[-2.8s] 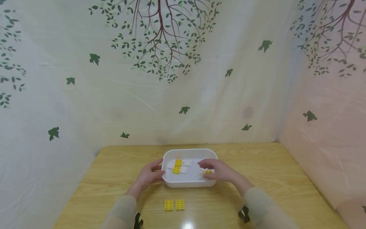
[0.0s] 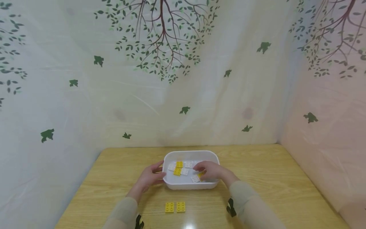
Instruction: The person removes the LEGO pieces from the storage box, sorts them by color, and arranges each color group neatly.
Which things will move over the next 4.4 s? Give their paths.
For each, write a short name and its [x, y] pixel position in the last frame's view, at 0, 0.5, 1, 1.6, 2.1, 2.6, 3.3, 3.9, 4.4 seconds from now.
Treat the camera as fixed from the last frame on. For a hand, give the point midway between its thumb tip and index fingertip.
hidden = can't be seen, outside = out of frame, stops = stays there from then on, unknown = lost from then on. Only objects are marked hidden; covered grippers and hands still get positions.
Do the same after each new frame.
yellow LEGO brick: [201, 176] [200, 176] [196, 175] [197, 177] [194, 173] [192, 171] [192, 171] [192, 169] [193, 167]

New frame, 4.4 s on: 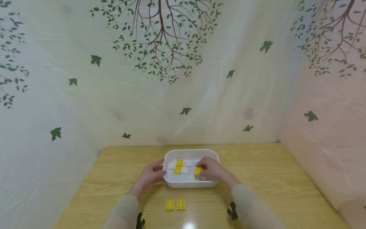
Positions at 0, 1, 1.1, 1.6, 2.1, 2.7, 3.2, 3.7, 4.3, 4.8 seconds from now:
yellow LEGO brick: [198, 170] [199, 175] [199, 176] [198, 185] [196, 191] [193, 199] [192, 204] stops
right hand: [198, 171] [199, 176] [199, 177] [198, 186] [195, 191] [193, 199] [192, 206] [192, 206] [191, 202] [189, 196]

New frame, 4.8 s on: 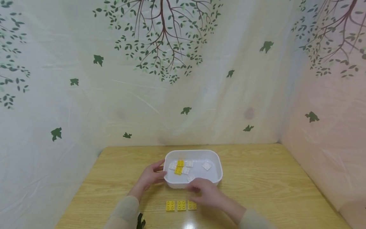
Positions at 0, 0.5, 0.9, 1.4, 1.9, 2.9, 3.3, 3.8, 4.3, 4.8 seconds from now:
right hand: [188, 194] [185, 184] [182, 175] [180, 170] stops

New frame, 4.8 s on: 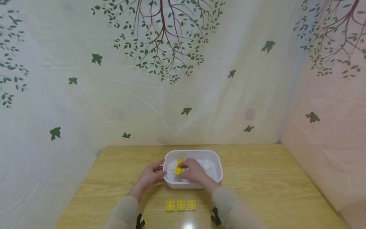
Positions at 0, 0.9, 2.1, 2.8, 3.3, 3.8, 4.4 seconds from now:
yellow LEGO brick: [178, 170] [191, 180] [204, 202] [203, 204] stops
right hand: [179, 172] [192, 180] [205, 202] [203, 205] [203, 205] [204, 203] [198, 189]

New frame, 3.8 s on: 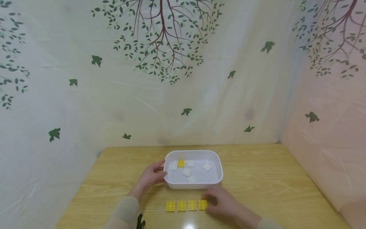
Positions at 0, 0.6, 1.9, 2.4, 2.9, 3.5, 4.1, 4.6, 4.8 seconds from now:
right hand: [204, 203] [199, 189] [182, 162] [182, 163] [181, 162] [182, 164] [181, 168] stops

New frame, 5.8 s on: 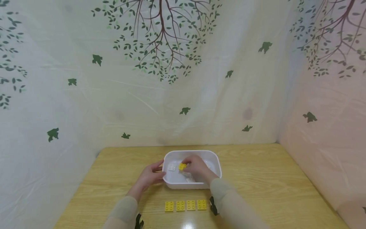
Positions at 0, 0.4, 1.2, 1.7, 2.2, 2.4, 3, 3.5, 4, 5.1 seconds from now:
yellow LEGO brick: [182, 167] [185, 167] [198, 176] [208, 185] [217, 191] [217, 195] stops
right hand: [183, 167] [185, 167] [199, 177] [209, 185] [217, 190] [217, 195] [216, 197] [216, 195] [210, 180] [192, 171]

